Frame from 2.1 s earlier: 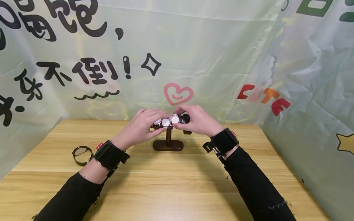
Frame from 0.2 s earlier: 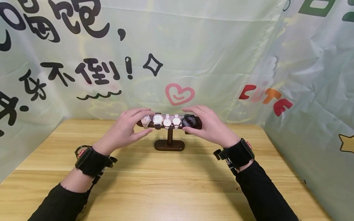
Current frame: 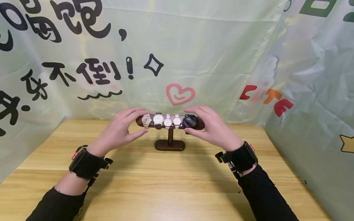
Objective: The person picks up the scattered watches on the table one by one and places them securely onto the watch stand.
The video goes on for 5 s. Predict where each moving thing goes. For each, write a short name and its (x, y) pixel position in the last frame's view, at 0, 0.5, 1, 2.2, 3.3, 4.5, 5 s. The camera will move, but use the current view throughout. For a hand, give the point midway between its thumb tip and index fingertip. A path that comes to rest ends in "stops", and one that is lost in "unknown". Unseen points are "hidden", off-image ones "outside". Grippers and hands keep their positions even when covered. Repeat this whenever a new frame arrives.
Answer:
black analog watch with round dark dial: (82, 152) (82, 152) (82, 152) (93, 155) (107, 156) (152, 158) (154, 152)
left hand: (151, 122) (131, 123) (99, 137) (93, 157) (106, 159) (149, 157) (151, 153)
right hand: (187, 122) (186, 128) (178, 140) (167, 159) (168, 160) (155, 160) (159, 155)

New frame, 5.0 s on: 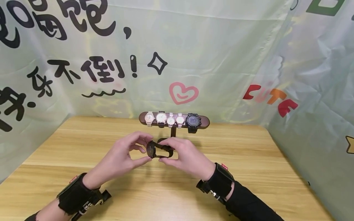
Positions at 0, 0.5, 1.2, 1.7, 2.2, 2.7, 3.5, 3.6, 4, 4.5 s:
black analog watch with round dark dial: (158, 150) (157, 150) (159, 151) (166, 147) (179, 136) (201, 119) (221, 112) (221, 113) (216, 117) (208, 122)
left hand: (154, 151) (154, 152) (158, 154) (164, 150) (165, 135) (140, 117) (141, 120) stops
right hand: (161, 153) (160, 153) (160, 153) (166, 149) (180, 139) (202, 121) (223, 112) (223, 113) (217, 117) (209, 123)

